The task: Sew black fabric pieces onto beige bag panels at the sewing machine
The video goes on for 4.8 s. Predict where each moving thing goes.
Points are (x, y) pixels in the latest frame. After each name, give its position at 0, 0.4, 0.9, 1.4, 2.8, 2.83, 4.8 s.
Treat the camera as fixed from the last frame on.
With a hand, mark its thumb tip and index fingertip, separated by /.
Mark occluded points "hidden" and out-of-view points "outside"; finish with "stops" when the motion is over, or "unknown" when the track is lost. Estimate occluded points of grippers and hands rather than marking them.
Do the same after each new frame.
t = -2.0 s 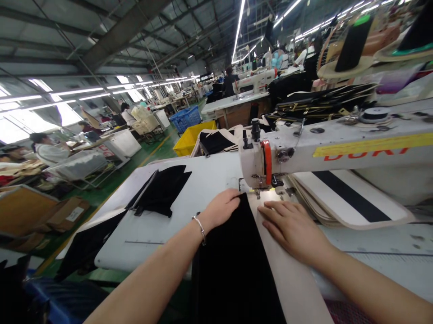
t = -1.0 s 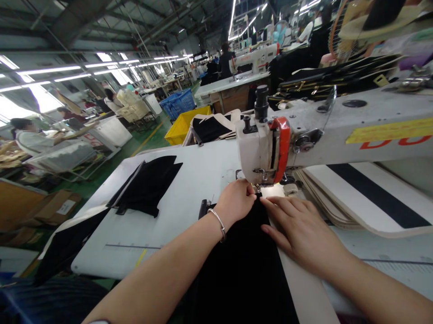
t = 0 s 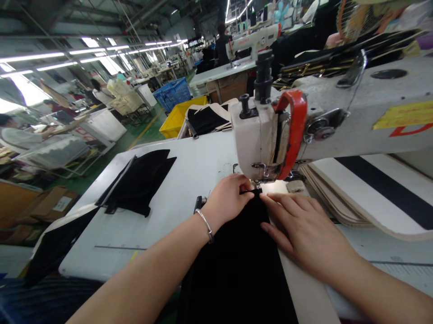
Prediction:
beige bag panel: (299, 274) (301, 277) (305, 279) (306, 278) (303, 276) (303, 276) (300, 263)
left hand: (252, 196)/(251, 194) (250, 192)/(251, 193) (253, 197)/(258, 195) (252, 199)/(256, 195) (254, 201)/(260, 198) (254, 200)/(260, 198) (272, 266)/(277, 234)

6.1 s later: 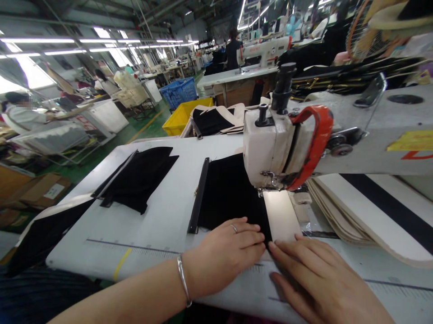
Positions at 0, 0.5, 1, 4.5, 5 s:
black fabric piece with zipper: (229, 193) (228, 175) (228, 162) (49, 226) (49, 226)
beige bag panel: (281, 212) (277, 200) (275, 194) hidden hidden
beige bag panel with black stripe: (391, 210) (391, 210) (391, 210) (289, 303) (277, 276)
left hand: (258, 260)/(269, 251) (250, 221)/(262, 219) (250, 199)/(257, 199) (265, 258)/(276, 235) (264, 234)/(271, 213)
right hand: (282, 274)/(271, 249) (274, 242)/(266, 219) (267, 226)/(262, 204) unknown

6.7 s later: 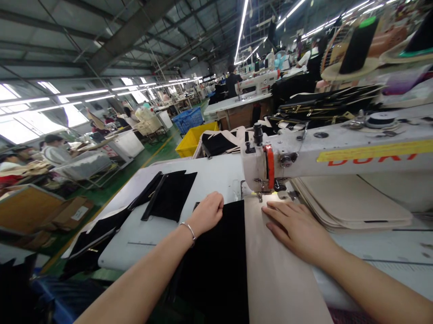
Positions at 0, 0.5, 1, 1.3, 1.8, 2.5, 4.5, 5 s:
beige bag panel with black stripe: (281, 265) (283, 269) (303, 272) (296, 266) (296, 266) (294, 266) (281, 225) (278, 214)
black fabric piece with zipper: (215, 261) (190, 246) (248, 262) (244, 256) (244, 256) (243, 255) (236, 216) (236, 199)
left hand: (222, 208)/(223, 207) (186, 200)/(183, 197) (255, 209)/(257, 206) (254, 204)/(254, 204) (253, 203)/(253, 203) (258, 212)/(263, 207) (270, 282)/(279, 270) (264, 250)/(273, 247)

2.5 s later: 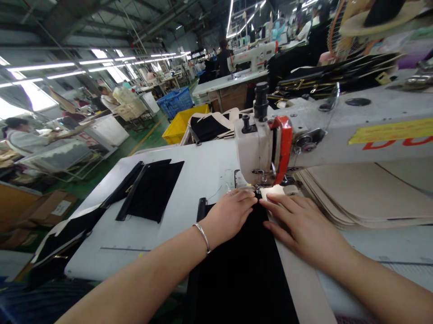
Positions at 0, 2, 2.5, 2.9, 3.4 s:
beige bag panel with black stripe: (298, 272) (283, 224) (278, 211) (275, 200) (274, 191)
black fabric piece with zipper: (237, 268) (228, 216) (229, 194) (225, 181) (225, 165)
left hand: (254, 208)/(260, 200) (270, 296)/(280, 280) (263, 256)/(272, 249) (258, 226)/(265, 222) (253, 202)/(259, 200)

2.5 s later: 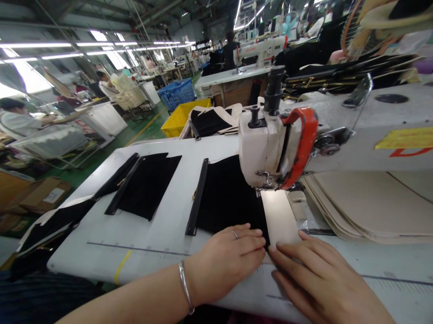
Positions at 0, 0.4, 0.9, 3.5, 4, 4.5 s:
beige bag panel with black stripe: (279, 216) (276, 204) (274, 194) (20, 204) hidden hidden
black fabric piece with zipper: (227, 196) (224, 182) (224, 165) (2, 232) (29, 230) (29, 230)
beige bag panel: (379, 202) (379, 202) (379, 202) (379, 202) (379, 202) (360, 198)
left hand: (260, 264)/(269, 257) (256, 231)/(263, 227) (251, 204)/(258, 203) (75, 209)/(81, 199) (250, 244)/(264, 237) (248, 238)/(260, 238)
right hand: (284, 274)/(271, 257) (275, 248)/(267, 229) (268, 221)/(263, 202) unknown

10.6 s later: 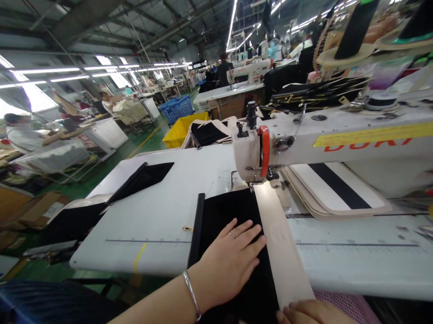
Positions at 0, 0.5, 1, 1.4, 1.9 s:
beige bag panel: (284, 248) (275, 225) (270, 210) (268, 201) (265, 192)
black fabric piece with zipper: (231, 248) (228, 218) (227, 201) (225, 188) (223, 173)
left hand: (261, 262)/(269, 241) (261, 254)/(266, 237) (255, 259)/(264, 251) (254, 232)/(261, 227) (250, 208)/(255, 206)

